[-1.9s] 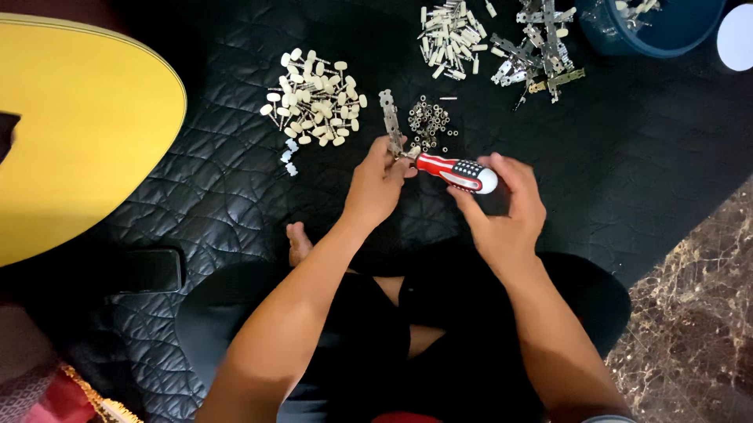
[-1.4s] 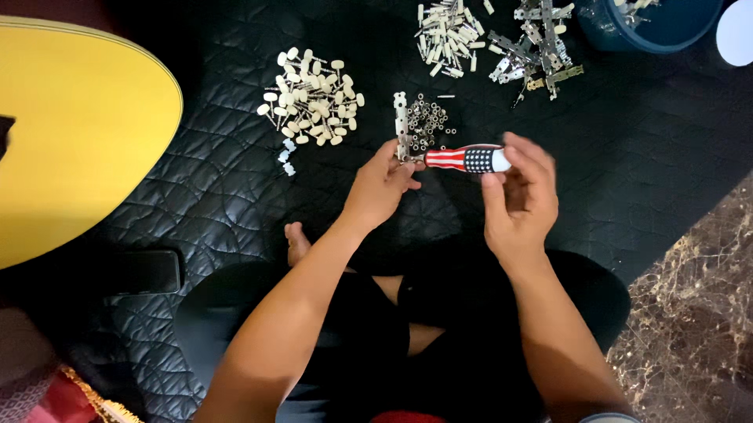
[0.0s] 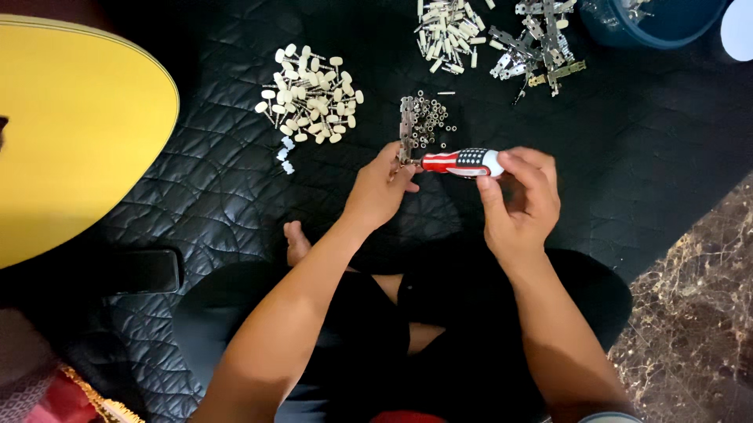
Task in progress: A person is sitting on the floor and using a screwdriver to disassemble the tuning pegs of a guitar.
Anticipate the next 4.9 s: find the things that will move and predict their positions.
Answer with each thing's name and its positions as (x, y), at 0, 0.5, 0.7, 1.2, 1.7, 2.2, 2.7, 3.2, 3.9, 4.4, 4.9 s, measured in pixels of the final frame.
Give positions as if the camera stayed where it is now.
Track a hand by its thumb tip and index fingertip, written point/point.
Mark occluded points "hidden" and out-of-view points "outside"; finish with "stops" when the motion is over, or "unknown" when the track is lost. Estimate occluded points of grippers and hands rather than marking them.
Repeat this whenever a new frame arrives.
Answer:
flag-patterned screwdriver: (456, 162) (459, 162) (456, 161) (461, 158) (459, 161) (458, 159) (462, 158) (460, 158) (461, 157) (463, 159) (475, 158)
right hand: (484, 175)/(501, 153) (489, 174)/(502, 151) (489, 174)/(501, 152) (490, 172)/(510, 145) (490, 173)/(504, 151) (486, 173)/(507, 149) (493, 169)/(510, 147) (491, 169)/(503, 150) (492, 172)/(515, 144) (485, 170)/(514, 149) (495, 166)/(524, 144)

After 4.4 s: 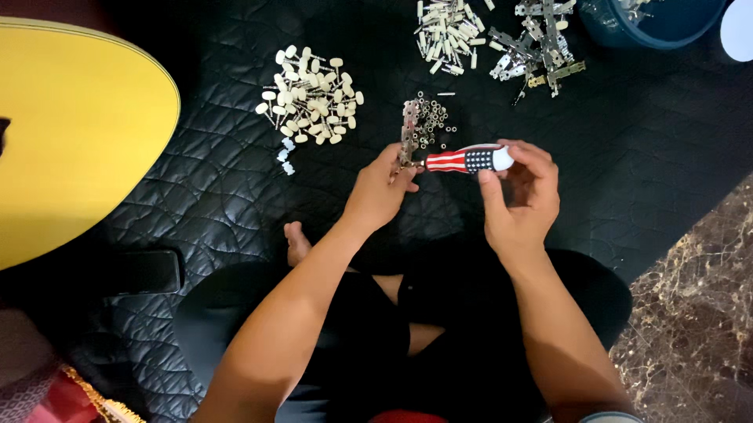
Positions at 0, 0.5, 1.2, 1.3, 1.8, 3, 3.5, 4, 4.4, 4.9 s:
flag-patterned screwdriver: (462, 160) (474, 158) (462, 162) (445, 168) (436, 183) (432, 193) (436, 185) (444, 178) (437, 184) (437, 186)
metal tuning peg plate: (408, 132) (406, 130) (408, 118) (406, 113) (401, 112) (409, 131) (403, 120) stops
left hand: (411, 168)/(413, 147) (411, 168)/(412, 148) (403, 155)/(402, 139) (400, 152)/(402, 136) (399, 150)/(400, 133) (402, 159)/(405, 137) (394, 152)/(395, 132) stops
right hand: (484, 170)/(512, 149) (494, 167)/(523, 144) (474, 195)/(478, 157) (456, 202)/(456, 157) (442, 199)/(436, 171) (428, 205)/(424, 180) (428, 207)/(438, 166) (436, 200)/(454, 164) (433, 208)/(442, 176) (431, 206)/(444, 170)

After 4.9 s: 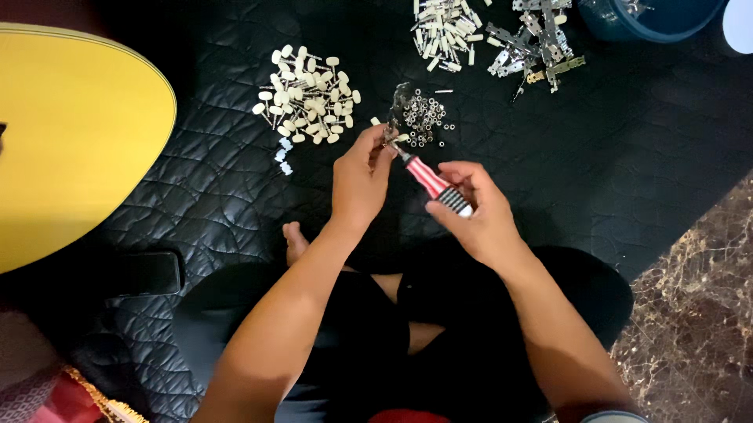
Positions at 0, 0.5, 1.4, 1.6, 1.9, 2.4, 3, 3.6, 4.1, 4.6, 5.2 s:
flag-patterned screwdriver: (434, 183) (435, 183) (429, 181) (442, 168) (452, 159) (459, 155) (458, 159) (428, 190) (432, 186) (439, 182) (440, 179)
metal tuning peg plate: (397, 113) (396, 114) (391, 111) (382, 104) (391, 110) (401, 116) (402, 116) (407, 124) (405, 124) (402, 125) (395, 116)
left hand: (388, 148)/(389, 126) (389, 147)/(390, 124) (392, 151)/(391, 131) (390, 148)/(388, 130) (400, 153)/(398, 136) (406, 157)/(405, 139) (405, 158)/(405, 139) (395, 152)/(399, 129) (394, 145)/(398, 120) (394, 143)/(399, 116) (398, 149)/(398, 128)
right hand: (429, 204)/(441, 167) (425, 211)/(439, 170) (435, 191)/(434, 164) (441, 191)/(480, 162) (460, 177)/(480, 150) (482, 173)/(496, 151) (479, 178)/(506, 148) (423, 209)/(444, 197) (437, 197)/(436, 171) (455, 190)/(442, 165) (452, 191)/(443, 163)

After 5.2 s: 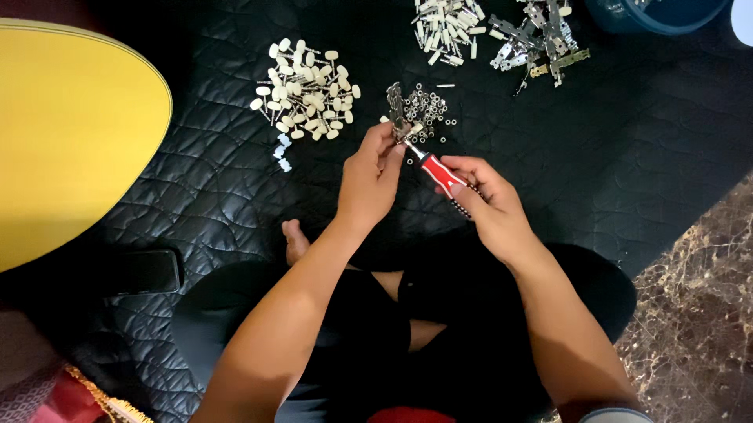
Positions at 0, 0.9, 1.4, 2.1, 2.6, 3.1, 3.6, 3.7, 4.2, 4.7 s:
flag-patterned screwdriver: (442, 176) (445, 178) (435, 180) (457, 174) (448, 176) (448, 174) (451, 175) (454, 175) (462, 166) (460, 167)
metal tuning peg plate: (397, 112) (397, 110) (403, 118) (402, 121) (394, 115) (389, 112) (392, 114) (393, 114) (398, 132) (397, 133)
left hand: (399, 145)/(399, 124) (399, 145)/(400, 123) (398, 145)/(399, 123) (399, 146)/(398, 125) (398, 146)/(401, 126) (394, 143)/(397, 121) (395, 143)/(398, 125) (400, 148)/(402, 131) (397, 168)/(403, 154) (402, 165)/(404, 156)
right hand: (454, 188)/(445, 159) (454, 189)/(447, 161) (436, 196)/(436, 168) (456, 186)/(467, 152) (443, 200)/(456, 164) (440, 201)/(461, 154) (448, 199)/(460, 162) (452, 197)/(460, 167) (468, 182)/(471, 159) (463, 183)/(468, 158)

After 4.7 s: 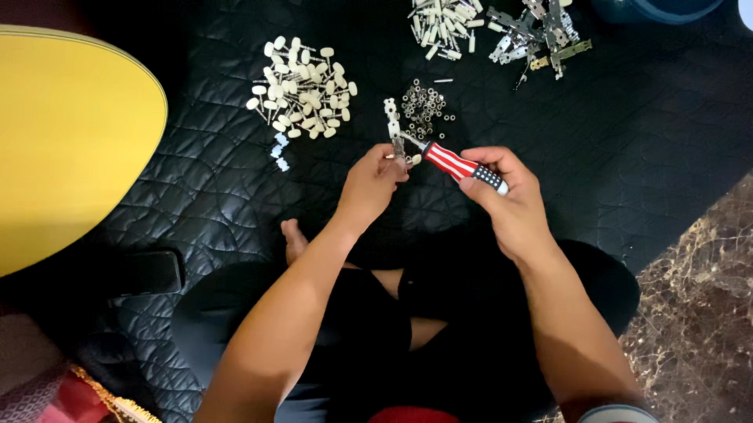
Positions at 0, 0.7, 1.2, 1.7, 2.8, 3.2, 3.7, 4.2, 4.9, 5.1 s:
flag-patterned screwdriver: (458, 165) (463, 151) (459, 154) (486, 168) (455, 175) (452, 186) (423, 216) (441, 184) (428, 123) (455, 150)
metal tuning peg plate: (394, 130) (393, 131) (389, 129) (407, 130) (426, 134) (420, 136) (412, 162) (408, 157) (411, 154) (418, 162)
left hand: (400, 163)/(402, 153) (396, 163)/(400, 155) (393, 154)/(397, 151) (411, 161)/(418, 156) (419, 166)/(427, 163) (428, 169)/(432, 163) (409, 173)/(411, 176) (405, 183)/(400, 186) (390, 171)/(395, 171) (390, 165)/(399, 165)
right hand: (460, 180)/(466, 155) (492, 158)/(478, 143) (486, 159)/(473, 143) (452, 181)/(461, 172) (429, 182)/(429, 175) (431, 191)/(440, 179) (428, 213)/(415, 197) (409, 186)/(418, 175) (412, 142)/(424, 122) (434, 169)/(436, 153)

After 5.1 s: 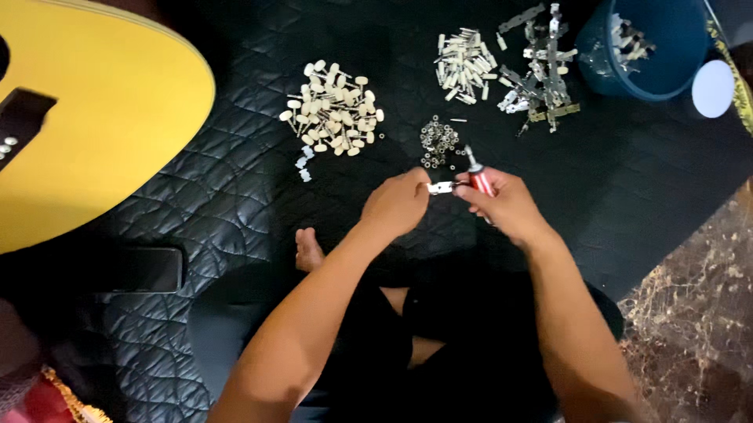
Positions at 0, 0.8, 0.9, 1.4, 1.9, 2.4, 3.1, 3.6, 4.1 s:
flag-patterned screwdriver: (479, 180) (516, 151) (508, 149) (489, 165) (482, 203) (454, 229) (603, 141) (718, 71) (666, 45)
metal tuning peg plate: (442, 187) (542, 92) (542, 92) hidden hidden hidden hidden hidden hidden
left hand: (423, 186)/(426, 187) (419, 212)/(412, 199) (419, 216)/(412, 202) (406, 223)/(398, 205) (395, 272)/(382, 243) (385, 268)/(375, 248) (405, 274)/(393, 212) (427, 281)/(391, 215) (407, 281)/(414, 206)
right hand: (459, 194)/(460, 181) (512, 129)/(513, 127) (496, 136)/(501, 131) (478, 171)/(489, 172) (475, 217)/(489, 207) (457, 244)/(463, 229) (605, 144)/(597, 148) (725, 77)/(720, 83) (685, 60)/(662, 53)

